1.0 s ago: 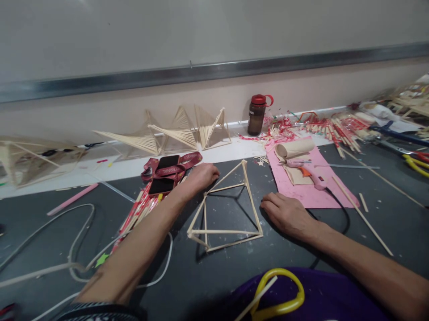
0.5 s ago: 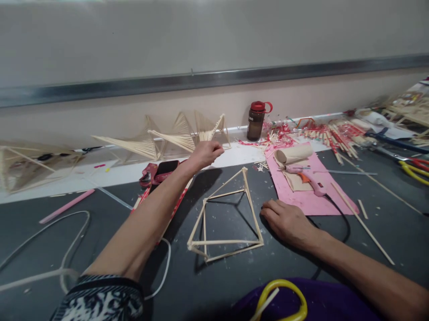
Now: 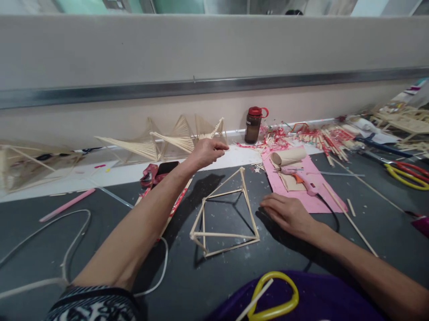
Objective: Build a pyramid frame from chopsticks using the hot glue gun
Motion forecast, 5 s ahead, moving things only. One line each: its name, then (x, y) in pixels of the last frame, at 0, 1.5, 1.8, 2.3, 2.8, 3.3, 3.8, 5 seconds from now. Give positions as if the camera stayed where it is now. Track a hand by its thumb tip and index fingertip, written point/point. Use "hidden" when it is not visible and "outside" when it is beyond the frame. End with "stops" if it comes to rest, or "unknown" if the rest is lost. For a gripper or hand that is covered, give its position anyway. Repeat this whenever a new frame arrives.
dark red lanyard strap: (153, 176) (153, 176) (153, 176) (153, 176) (153, 176) (153, 176) (153, 176) (173, 174)
left hand: (223, 154)/(229, 150) (187, 190)/(192, 190) outside outside outside outside outside (159, 169)/(151, 172)
right hand: (269, 210)/(262, 209) (358, 110)/(361, 115) (327, 225)/(328, 230) outside unknown

